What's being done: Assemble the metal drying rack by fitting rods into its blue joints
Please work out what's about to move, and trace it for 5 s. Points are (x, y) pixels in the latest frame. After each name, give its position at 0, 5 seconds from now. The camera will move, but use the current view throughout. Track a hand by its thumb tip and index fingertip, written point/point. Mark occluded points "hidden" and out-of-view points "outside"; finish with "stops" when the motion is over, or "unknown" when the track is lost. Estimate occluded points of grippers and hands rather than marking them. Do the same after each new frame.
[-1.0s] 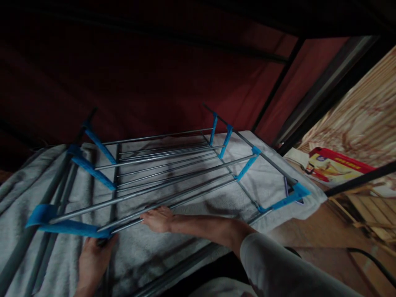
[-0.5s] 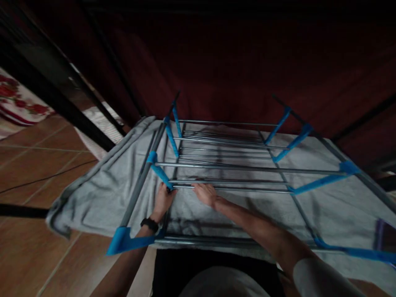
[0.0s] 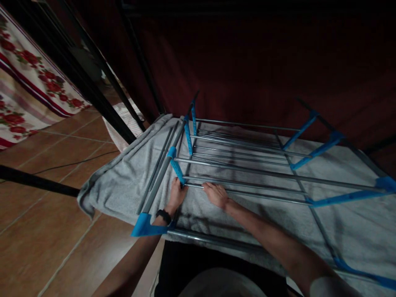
silver metal rod: (243, 193) (221, 186)
left hand: (185, 187)/(185, 182) (280, 201)/(288, 202)

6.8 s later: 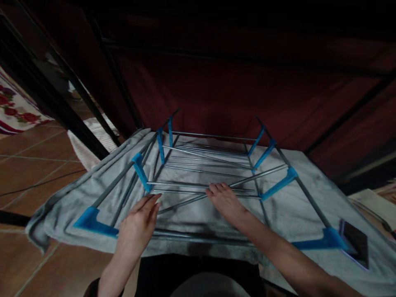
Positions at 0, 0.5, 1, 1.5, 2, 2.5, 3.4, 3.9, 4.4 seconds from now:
metal drying rack frame with blue joints: (207, 181) (207, 181) (207, 181) (211, 175) (214, 173) (213, 174) (208, 179) (206, 181) (206, 181)
silver metal rod: (226, 188) (359, 162) (299, 182) (261, 194) stops
left hand: (158, 204)/(161, 195) (185, 186)/(187, 182) (226, 191)/(229, 188) (240, 189)/(245, 189) (243, 191)/(251, 190) (242, 191)/(250, 190) (241, 191)/(251, 190) (239, 192)/(245, 189) (230, 193)/(235, 190)
right hand: (215, 195)/(208, 195) (372, 209)/(367, 202) unknown

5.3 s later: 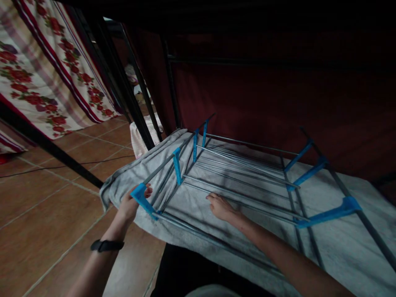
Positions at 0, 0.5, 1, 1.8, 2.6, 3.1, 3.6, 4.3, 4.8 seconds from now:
silver metal rod: (235, 202) (234, 202) (235, 203) (240, 206) (240, 206) (241, 206) (243, 208) (241, 206) (239, 205)
left hand: (151, 190)/(148, 188) (178, 195)/(177, 189) (179, 194)/(178, 195) (184, 194)/(181, 196) (186, 197)/(183, 197) stops
right hand: (212, 204)/(205, 201) (209, 196)/(205, 194) (208, 197)/(205, 195) (212, 199)/(209, 196) stops

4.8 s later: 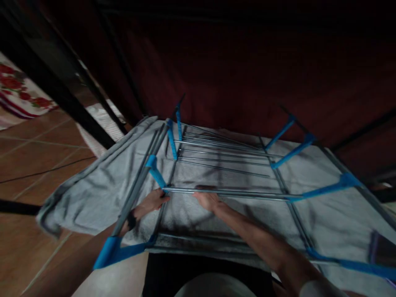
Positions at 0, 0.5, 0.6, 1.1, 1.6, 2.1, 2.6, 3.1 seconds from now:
left hand: (170, 199)/(163, 201) (172, 197)/(161, 199) (172, 198)/(161, 199) (169, 197)/(162, 197) (168, 190)/(169, 184) (169, 188)/(168, 187) stops
right hand: (195, 196)/(194, 197) (194, 196)/(192, 195) (194, 196)/(192, 195) (195, 208)/(187, 204) (192, 190)/(189, 190) (187, 191)/(190, 191) stops

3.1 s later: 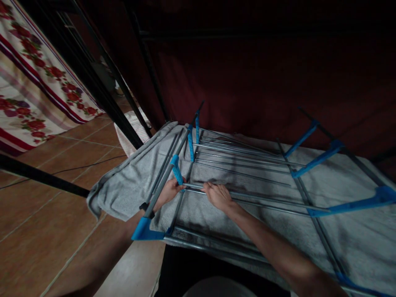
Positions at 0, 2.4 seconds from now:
left hand: (185, 186)/(185, 185) (175, 155)/(180, 157)
right hand: (203, 189)/(204, 191) (340, 216)/(346, 215)

